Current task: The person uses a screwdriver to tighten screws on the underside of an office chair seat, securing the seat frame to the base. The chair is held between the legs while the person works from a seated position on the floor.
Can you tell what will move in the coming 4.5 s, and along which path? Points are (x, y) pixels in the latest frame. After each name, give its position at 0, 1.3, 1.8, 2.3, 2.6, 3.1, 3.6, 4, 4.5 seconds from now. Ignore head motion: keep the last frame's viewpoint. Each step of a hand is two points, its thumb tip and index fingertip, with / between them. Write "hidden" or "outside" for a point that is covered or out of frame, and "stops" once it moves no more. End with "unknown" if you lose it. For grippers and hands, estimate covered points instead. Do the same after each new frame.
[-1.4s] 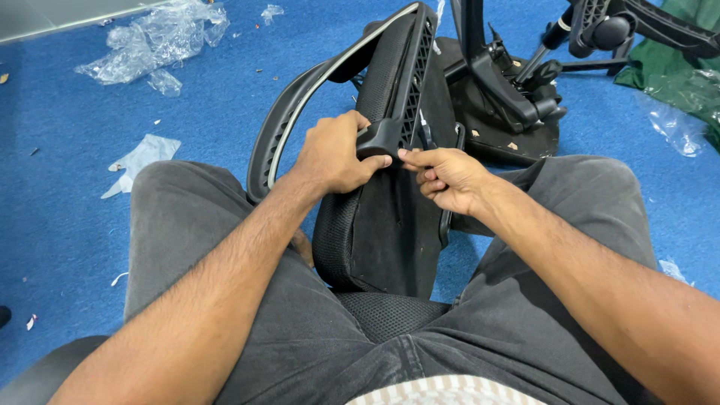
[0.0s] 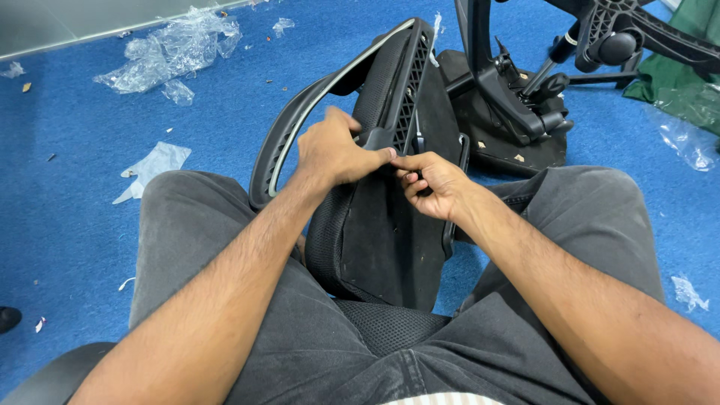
black-handled screwdriver: (421, 152) (428, 158) (470, 106) (455, 110) (452, 132) (451, 140) (452, 135) (448, 139) (455, 143)
left hand: (390, 154)/(346, 126) (382, 153)/(341, 132) (394, 151)/(340, 139) (373, 133)/(342, 143) (375, 134)/(347, 137) stops
right hand: (395, 156)/(398, 161) (408, 146)/(414, 157) (476, 108)/(472, 128) (466, 113)/(462, 118) (463, 134)/(463, 124) (459, 147)/(456, 134) (468, 148)/(461, 127) (462, 150)/(458, 132) (469, 149)/(470, 137)

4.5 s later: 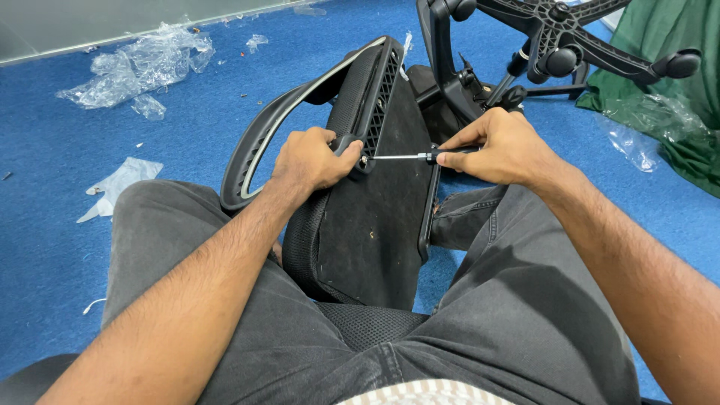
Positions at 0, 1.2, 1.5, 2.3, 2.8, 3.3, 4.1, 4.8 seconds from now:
black-handled screwdriver: (433, 156) (430, 155) (429, 157) (432, 162) (430, 166) (433, 159) (427, 154) (424, 173)
right hand: (446, 162)/(446, 151) (444, 155)/(443, 145) (442, 154)/(443, 151) (447, 155)/(453, 162) (446, 159)/(452, 167) (449, 151)/(455, 161) (434, 157)/(439, 145) (446, 168)/(444, 170)

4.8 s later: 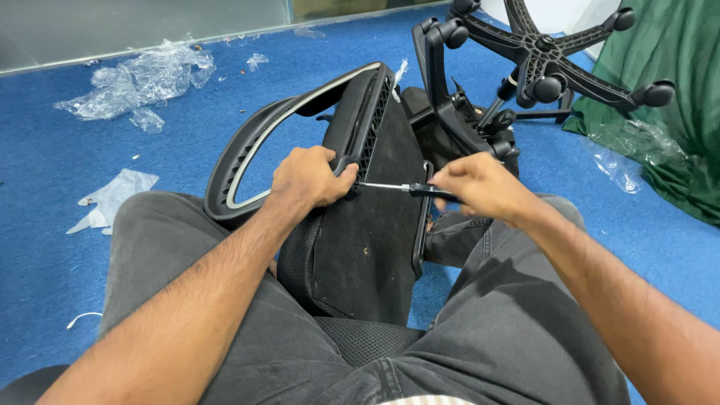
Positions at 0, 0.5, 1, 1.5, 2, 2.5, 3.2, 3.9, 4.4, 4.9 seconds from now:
black-handled screwdriver: (417, 189) (421, 179) (421, 187) (419, 189) (416, 168) (422, 164) (426, 165) (426, 183) (437, 183) (429, 165)
right hand: (439, 184)/(437, 186) (446, 188)/(442, 165) (447, 203)/(446, 187) (445, 172)/(441, 191) (448, 168)/(442, 150) (453, 169)/(444, 145) (456, 177)/(450, 151) (456, 168)/(448, 194) (462, 182)/(450, 167) (457, 169)/(448, 151)

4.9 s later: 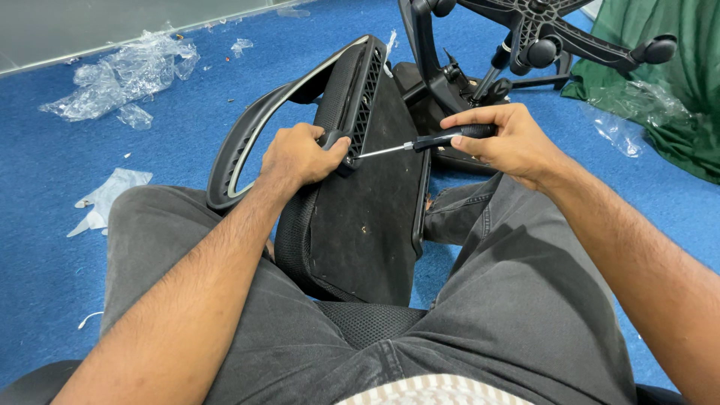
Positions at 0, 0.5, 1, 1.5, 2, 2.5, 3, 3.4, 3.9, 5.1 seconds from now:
black-handled screwdriver: (424, 143) (418, 143) (417, 155) (418, 154) (435, 147) (434, 150) (429, 153) (435, 160) (441, 162) (442, 161)
left hand: (347, 144)/(324, 150) (344, 143)/(326, 155) (349, 147)/(323, 136) (349, 145)/(326, 138) (351, 146)/(318, 143) (361, 144)/(320, 162) (354, 153)/(318, 152) (357, 151)/(322, 149) stops
right hand: (453, 145)/(443, 127) (446, 150)/(433, 130) (450, 134)/(449, 140) (457, 134)/(446, 139) (464, 162)/(461, 133) (462, 165)/(460, 137) (454, 156)/(452, 137) (459, 158)/(463, 160) (463, 150)/(473, 156) (471, 167)/(470, 159)

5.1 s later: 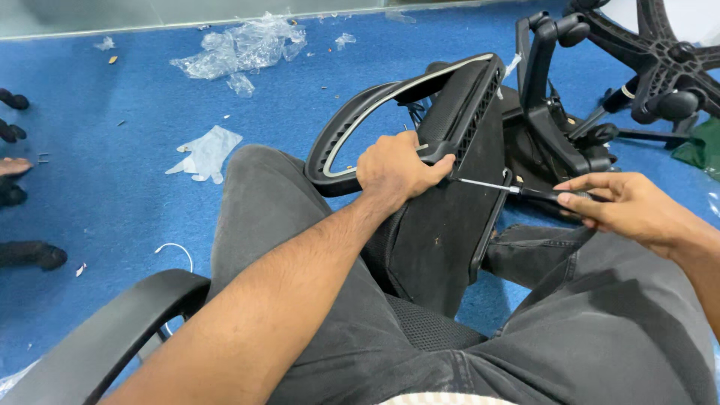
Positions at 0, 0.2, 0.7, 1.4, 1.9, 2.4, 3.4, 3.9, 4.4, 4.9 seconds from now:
black-handled screwdriver: (526, 192) (539, 185) (529, 173) (510, 188) (534, 176) (522, 182) (510, 194) (528, 185) (527, 199) (523, 191)
right hand: (559, 205)/(556, 197) (573, 193)/(568, 181) (558, 182)/(557, 163) (546, 186)/(543, 195) (570, 186)/(558, 174) (550, 192)/(542, 171) (544, 184)/(536, 213) (552, 188)/(551, 183) (553, 209)/(545, 195) (547, 206)/(541, 183)

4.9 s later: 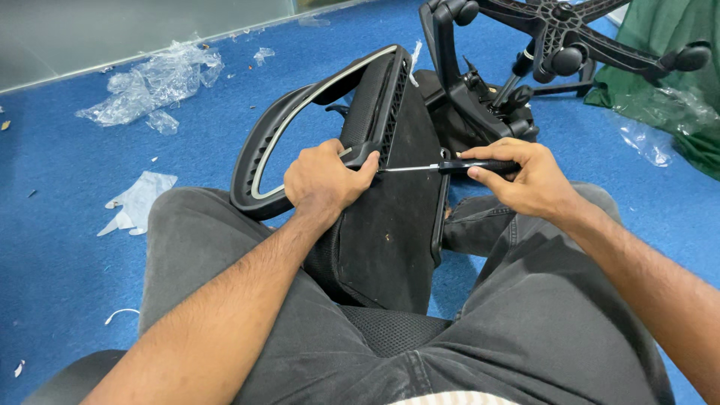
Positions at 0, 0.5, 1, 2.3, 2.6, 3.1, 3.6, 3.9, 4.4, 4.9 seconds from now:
black-handled screwdriver: (449, 166) (454, 164) (450, 164) (460, 161) (461, 159) (453, 181) (440, 201) (441, 203) (447, 202) (446, 175)
left hand: (374, 158)/(342, 154) (374, 158)/(343, 157) (376, 158)/(344, 153) (380, 157)/(348, 160) (379, 159)/(346, 160) (379, 156)/(346, 158) (383, 156)/(347, 157) (382, 157)/(345, 157) (389, 168)/(344, 157) (392, 182)/(348, 154)
right hand: (473, 176)/(463, 155) (478, 173)/(470, 154) (472, 173)/(464, 152) (491, 163)/(486, 151) (488, 162)/(485, 151) (475, 203)/(477, 179) (452, 238)/(458, 206) (456, 239)/(461, 206) (462, 232)/(468, 210) (424, 174)/(441, 192)

